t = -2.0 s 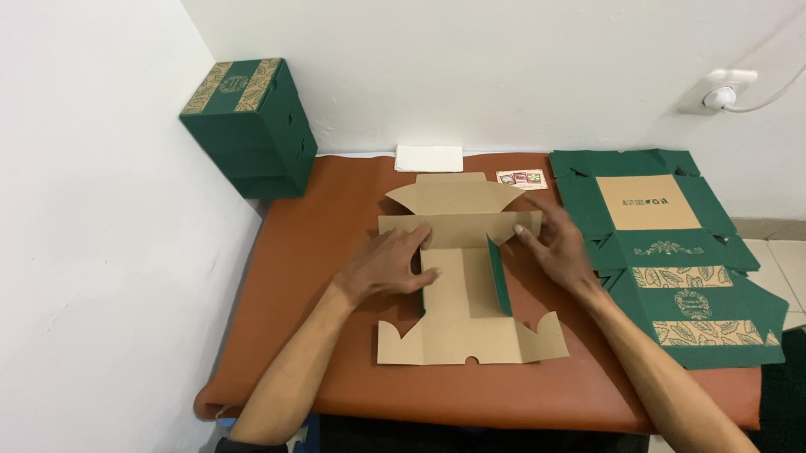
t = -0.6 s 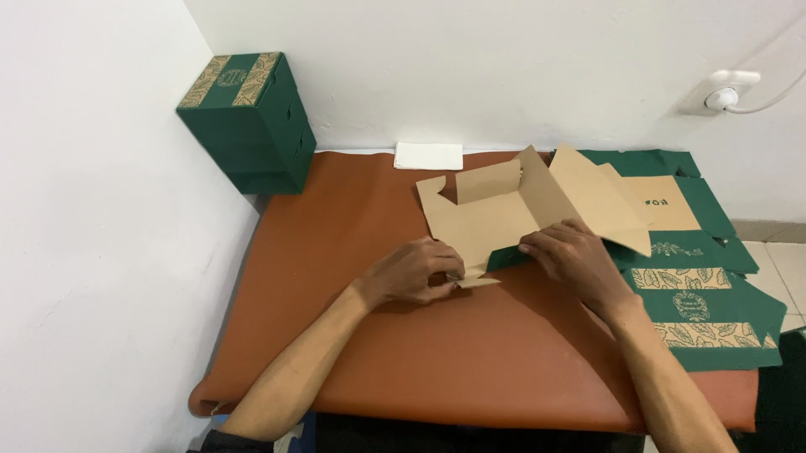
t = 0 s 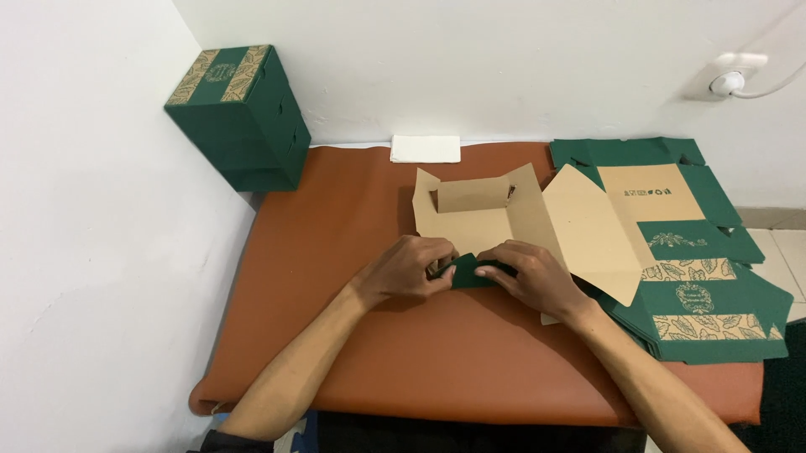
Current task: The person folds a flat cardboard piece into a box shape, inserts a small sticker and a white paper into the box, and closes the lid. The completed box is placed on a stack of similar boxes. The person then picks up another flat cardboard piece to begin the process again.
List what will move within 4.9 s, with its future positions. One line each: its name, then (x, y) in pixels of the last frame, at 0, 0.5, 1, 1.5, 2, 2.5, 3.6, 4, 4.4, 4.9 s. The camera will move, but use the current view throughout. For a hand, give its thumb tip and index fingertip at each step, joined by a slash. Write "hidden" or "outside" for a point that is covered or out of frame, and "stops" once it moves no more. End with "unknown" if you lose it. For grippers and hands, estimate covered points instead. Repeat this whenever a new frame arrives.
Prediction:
green and brown cardboard box: (485, 229) (485, 230) (484, 229) (481, 229) (477, 227) (473, 224) (460, 232) (469, 284) (483, 275) (457, 232)
left hand: (454, 271)/(441, 272) (454, 268)/(456, 254) (460, 274)/(467, 253) (464, 269)/(470, 234) (462, 271)/(462, 243) (461, 268)/(472, 239) (457, 270)/(469, 248) (430, 248)/(434, 238) (446, 334)/(454, 285) (444, 263)/(444, 260)
right hand: (481, 267)/(478, 260) (480, 266)/(479, 262) (483, 271)/(475, 260) (536, 239)/(515, 222) (545, 289)/(516, 260) (508, 262)/(503, 255) (483, 274)/(479, 278) (507, 264)/(513, 268) (536, 245)/(510, 241) (513, 290)/(498, 262)

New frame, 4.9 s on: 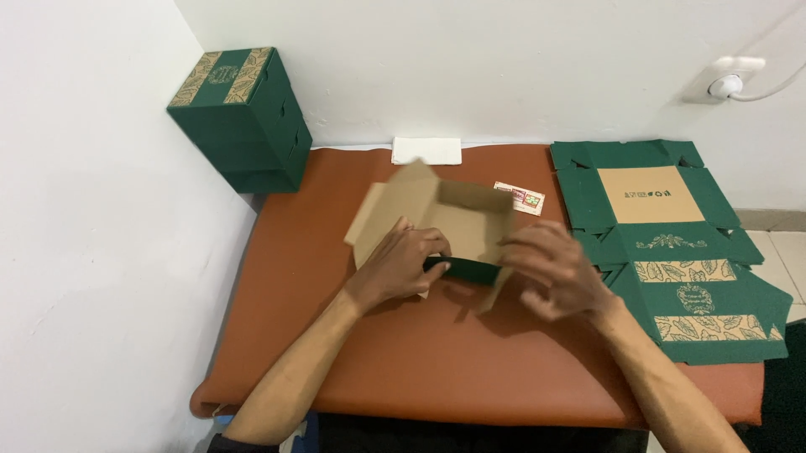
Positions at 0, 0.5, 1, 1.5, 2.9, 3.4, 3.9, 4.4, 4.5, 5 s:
green and brown cardboard box: (460, 234) (468, 234) (472, 227) (471, 227) (470, 277) stops
small printed sticker: (520, 198) (520, 198) (520, 198) (520, 198) (519, 196) (514, 215) (523, 220) (528, 220) (469, 270) (469, 311)
left hand: (446, 265)/(447, 262) (454, 268)/(444, 272) (428, 275)/(449, 261) (451, 255)/(435, 258) (433, 287)/(421, 291) (432, 286)/(425, 290) (429, 282)/(433, 283) (428, 272)/(435, 271) (427, 257)/(433, 263) (388, 195)/(391, 185)
right hand: (515, 291)/(501, 264) (492, 264)/(509, 266) (494, 255)/(505, 247) (490, 261)/(503, 250) (534, 223)/(531, 195) (518, 228)/(521, 215) (527, 230)/(529, 204) (554, 220)/(546, 218) (495, 275)/(494, 266) (520, 233)/(496, 217)

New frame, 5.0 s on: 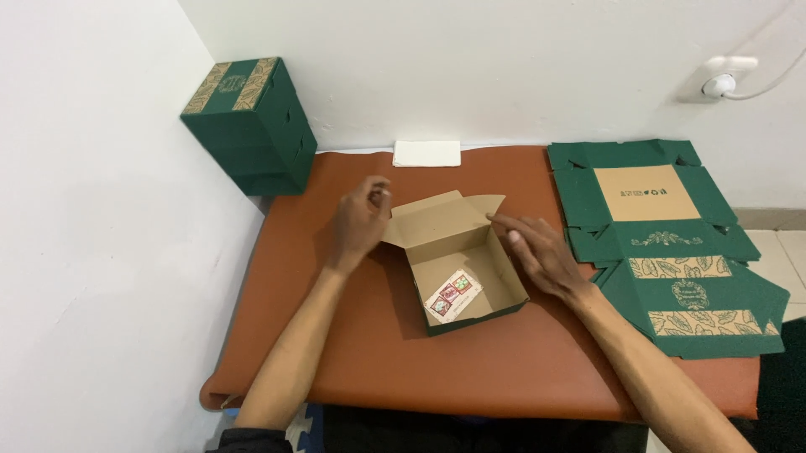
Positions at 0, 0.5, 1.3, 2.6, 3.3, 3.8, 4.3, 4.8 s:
green and brown cardboard box: (462, 273) (462, 274) (460, 268) (461, 271) (465, 276) (463, 268) (477, 257) (480, 241)
white paper napkin: (427, 154) (427, 154) (427, 154) (440, 144) (480, 221) (432, 141) (418, 158) (418, 158)
white paper napkin: hidden hidden hidden (457, 158) (489, 262) stops
left hand: (386, 195)/(389, 186) (392, 173)/(380, 161) (394, 179)/(375, 161) (411, 167)/(417, 151) (437, 236)/(437, 219) (394, 157)/(393, 153) (422, 208)/(414, 203) (420, 208)/(429, 194)
right hand: (512, 228)/(489, 214) (510, 235)/(484, 212) (504, 227)/(479, 207) (511, 222)/(487, 218) (513, 224)/(494, 224) (509, 223)/(487, 217) (514, 217)/(515, 204) (540, 203)/(557, 198)

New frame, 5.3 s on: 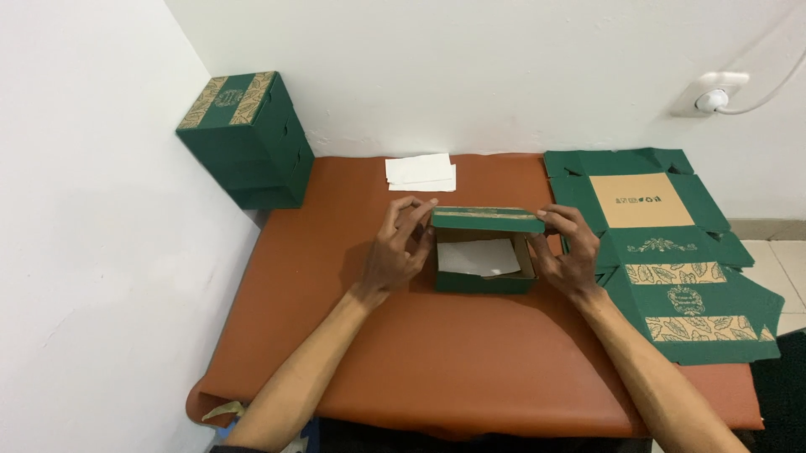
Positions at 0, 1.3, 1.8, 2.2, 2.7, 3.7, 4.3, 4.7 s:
green and brown cardboard box: (485, 249) (477, 239) stops
left hand: (428, 229)/(437, 201) (437, 241)/(439, 222) (435, 244)/(439, 223) (446, 268)/(457, 230) (444, 257)/(459, 232) (458, 273)/(470, 248) (458, 271)/(469, 253) (450, 288)/(449, 211)
right hand: (532, 226)/(540, 211) (521, 239)/(516, 223) (534, 266)/(512, 223) (503, 260)/(498, 232) (501, 263)/(495, 235) (479, 270)/(469, 250) stops

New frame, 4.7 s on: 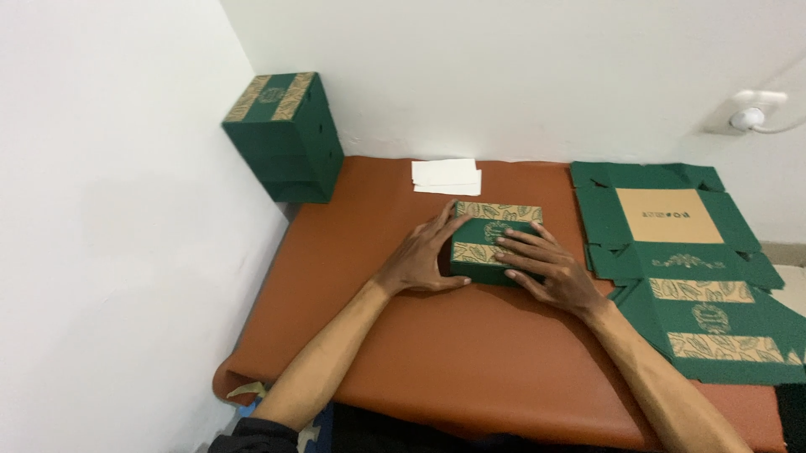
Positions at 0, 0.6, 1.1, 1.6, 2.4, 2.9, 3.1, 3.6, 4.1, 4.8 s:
green and brown cardboard box: (495, 242) (305, 98) (264, 76) (257, 71) stops
flat green cardboard box blank: (684, 260) (684, 260) (684, 260) (696, 259) (687, 260) (701, 232) (711, 228) (665, 272) (677, 268) (656, 249)
left hand: (470, 288)/(473, 214) (343, 145)/(249, 97) (295, 94)/(208, 60) (453, 216)/(441, 173) (441, 228)/(432, 200) (440, 228)/(428, 200) (438, 229)/(428, 201) (437, 236)/(431, 205) (437, 243)/(432, 210) (437, 242)/(433, 211)
right hand: (504, 270)/(494, 256) (513, 255)/(522, 209) (515, 260)/(516, 217) (587, 236)/(620, 218) (613, 208)/(617, 215) (729, 173)/(734, 157) (728, 169)/(730, 156) (571, 231)/(581, 226) (573, 222)/(598, 220) (647, 175)/(653, 171)

